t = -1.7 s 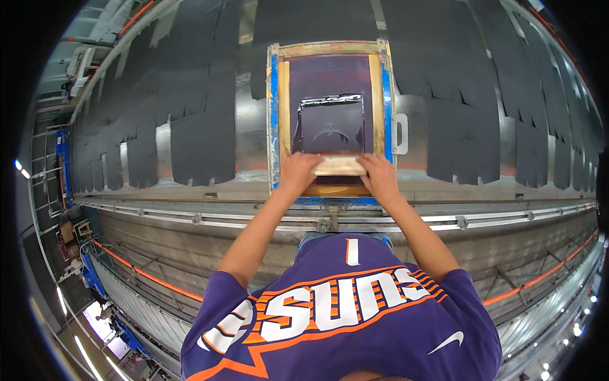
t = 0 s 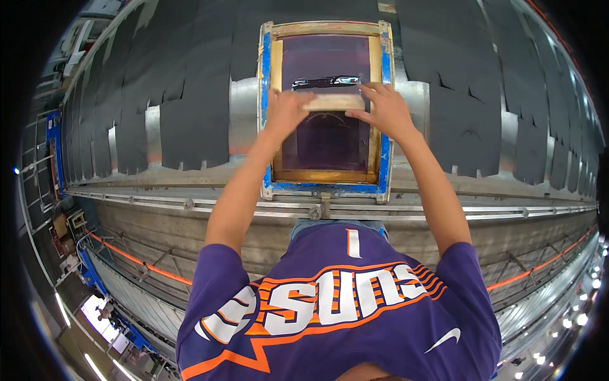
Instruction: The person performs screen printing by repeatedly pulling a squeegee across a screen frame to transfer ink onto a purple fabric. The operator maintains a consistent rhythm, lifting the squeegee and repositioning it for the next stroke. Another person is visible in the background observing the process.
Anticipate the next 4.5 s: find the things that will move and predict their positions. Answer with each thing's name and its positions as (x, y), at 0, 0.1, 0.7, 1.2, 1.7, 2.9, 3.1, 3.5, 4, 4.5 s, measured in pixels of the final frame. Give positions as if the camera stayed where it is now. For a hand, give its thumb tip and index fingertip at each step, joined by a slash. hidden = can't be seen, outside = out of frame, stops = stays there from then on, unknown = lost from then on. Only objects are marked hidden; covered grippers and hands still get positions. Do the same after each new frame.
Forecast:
wooden squeegee: (333, 101) (335, 94) (331, 92) (327, 153) (320, 167) (206, 104) (205, 123) (200, 105) (214, 158) (214, 165)
blue-edged screen printing frame: (325, 108) (325, 108) (325, 108) (325, 108) (316, 105) (203, 117) (203, 117) (203, 117) (203, 117) (201, 125)
left hand: (308, 124)/(317, 112) (308, 104)/(315, 93) (305, 99)/(314, 87) (304, 161)/(313, 148) (300, 181)/(305, 163) (193, 113)/(196, 102) (191, 133)/(195, 121) (185, 114)/(191, 100) (201, 169)/(204, 157) (205, 176)/(205, 162)
right hand: (360, 107)/(370, 87) (353, 107)/(361, 86) (361, 101)/(356, 88) (361, 154)/(368, 129) (392, 87)/(392, 84) (214, 115)/(221, 95) (225, 123)/(225, 120) (217, 106)/(217, 101) (232, 162)/(236, 146) (262, 95)/(267, 92)

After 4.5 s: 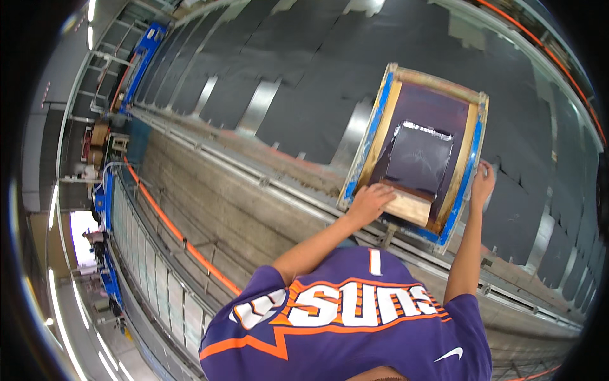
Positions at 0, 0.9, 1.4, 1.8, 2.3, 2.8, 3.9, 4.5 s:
wooden squeegee: (404, 205) (285, 175) (318, 100) (309, 117) (297, 149) (289, 151) (232, 112) (227, 119)
blue-edged screen printing frame: (420, 155) (311, 113) (307, 109) (307, 109) (307, 109) (305, 108) (242, 95) (240, 91)
left hand: (381, 209)/(394, 195) (269, 175)/(279, 163) (301, 101)/(309, 94) (290, 119)/(300, 109) (279, 149)/(288, 140) (271, 156)/(280, 142) (221, 117)/(226, 107) (217, 120)/(223, 113)
right hand: (478, 165)/(479, 164) (378, 122)/(382, 121) (335, 111)/(335, 99) (327, 131)/(326, 115) (310, 164)/(316, 149) (369, 106)/(374, 106) (272, 94)/(279, 91) (236, 130)/(236, 118)

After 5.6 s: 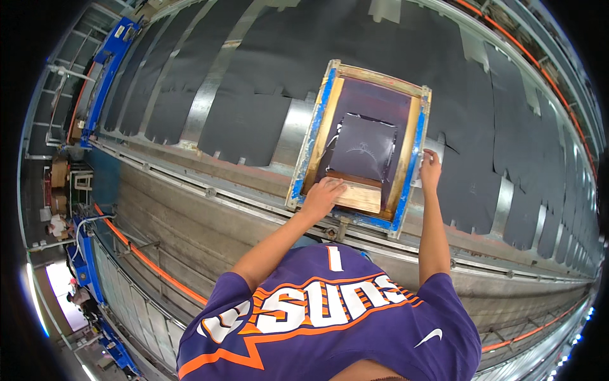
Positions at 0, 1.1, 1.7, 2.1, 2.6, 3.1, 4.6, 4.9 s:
wooden squeegee: (353, 195) (239, 175) (249, 146) (263, 106) (245, 157) (200, 149) (173, 131) (183, 104)
blue-edged screen printing frame: (364, 145) (255, 121) (257, 120) (257, 120) (257, 120) (217, 112) (185, 112) (185, 112)
left hand: (332, 200)/(345, 185) (222, 181)/(230, 168) (232, 148)/(240, 139) (244, 109)/(255, 100) (227, 159)/(236, 148) (188, 158)/(191, 144) (165, 134)/(170, 126) (175, 107)/(180, 101)
right hand: (428, 151)/(429, 147) (311, 123)/(312, 120) (267, 157)/(265, 144) (278, 113)/(279, 104) (312, 126)/(322, 120) (255, 100)/(260, 98) (179, 139)/(179, 128) (190, 108)/(190, 100)

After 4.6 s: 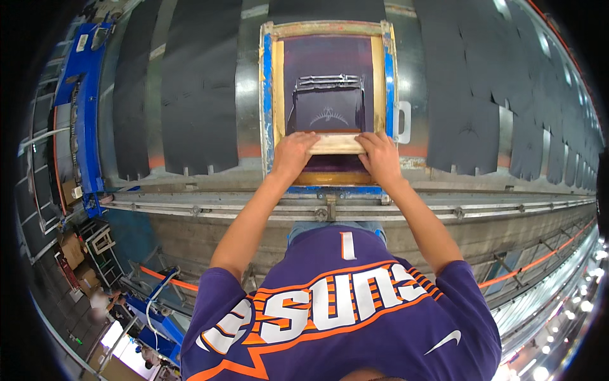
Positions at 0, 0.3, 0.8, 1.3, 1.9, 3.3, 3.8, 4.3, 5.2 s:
wooden squeegee: (335, 144) (335, 97) (332, 155) (275, 161) (243, 166) (230, 109) (236, 163) (208, 170) (169, 167)
blue-edged screen printing frame: (328, 107) (328, 107) (328, 107) (268, 100) (238, 123) (222, 129) (222, 129) (196, 130) (170, 137)
left hand: (306, 151)/(317, 136) (307, 103)/(317, 90) (308, 162)/(318, 146) (257, 174)/(260, 159) (232, 173)/(232, 163) (216, 117)/(221, 107) (223, 170)/(226, 160) (200, 180)/(198, 168) (162, 172)/(163, 165)
right hand: (362, 155)/(358, 138) (361, 103)/(358, 91) (399, 104)/(405, 96) (344, 88)/(347, 81) (296, 103)/(302, 96) (249, 110)/(243, 101) (291, 114)/(301, 102) (243, 106)/(249, 101) (193, 129)/(198, 120)

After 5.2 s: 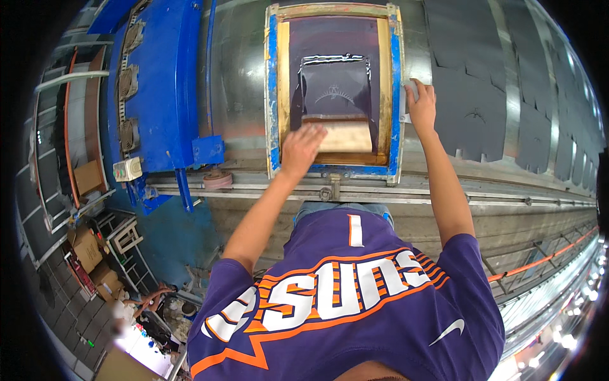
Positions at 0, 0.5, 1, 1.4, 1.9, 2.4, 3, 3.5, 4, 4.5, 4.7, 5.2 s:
wooden squeegee: (338, 135) (338, 118) (338, 81) (332, 155) (302, 127) (326, 138) (330, 88) (327, 179) (281, 110) (157, 221) (144, 246) (150, 273)
blue-edged screen printing frame: (334, 90) (331, 89) (331, 89) (331, 89) (331, 89) (331, 91) (329, 84) (331, 91) (326, 87) (180, 218) (147, 223) (135, 232)
left hand: (315, 144)/(325, 131) (309, 124)/(320, 111) (308, 90)/(318, 76) (305, 164)/(314, 150) (303, 149)/(295, 143) (304, 145)/(312, 132) (304, 104)/(315, 89) (299, 190)/(308, 174) (273, 120)/(283, 115) (156, 234)/(169, 214) (145, 260)/(153, 241) (153, 281)/(156, 274)
right hand: (405, 87)/(413, 79) (366, 127)/(361, 113) (364, 90)/(360, 76) (355, 166)/(353, 147) (394, 84)/(406, 75) (395, 87)/(406, 79) (396, 77)/(401, 70) (408, 70)/(407, 63) (438, 73)/(434, 62) (313, 113)/(314, 66) (170, 140)/(171, 103) (108, 198)/(113, 202)

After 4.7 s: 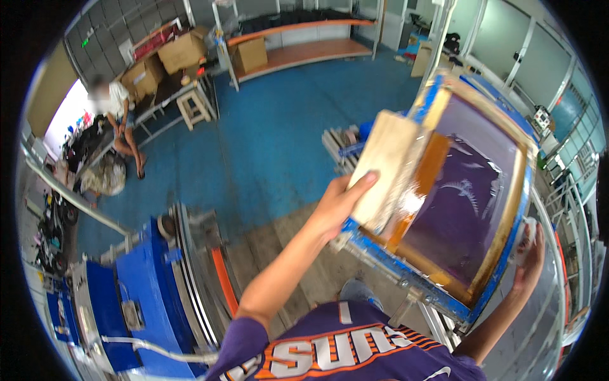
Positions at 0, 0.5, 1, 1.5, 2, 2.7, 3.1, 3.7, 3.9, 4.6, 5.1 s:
wooden squeegee: (395, 174) (215, 146) (159, 161) (241, 106) (291, 76) hidden hidden (487, 82) (505, 102) (541, 150) (558, 189)
blue-edged screen printing frame: (455, 195) (274, 121) (199, 119) (285, 98) (335, 86) (434, 75) (462, 82) (502, 106) (515, 118) (546, 157) (558, 192)
left hand: (374, 173)/(378, 183) (205, 152)/(212, 156) (153, 167)/(159, 171) (230, 110)/(234, 118) (285, 73)/(285, 78) unknown
right hand: (542, 235)/(539, 222) (344, 84)/(335, 91) (236, 65)/(235, 75) (332, 81)/(332, 82) (372, 79)/(366, 84) (454, 87)/(449, 88) (479, 93)/(475, 94) (513, 121)/(510, 120) (520, 133)/(518, 134) (546, 182)/(544, 183) (554, 209)/(552, 206)

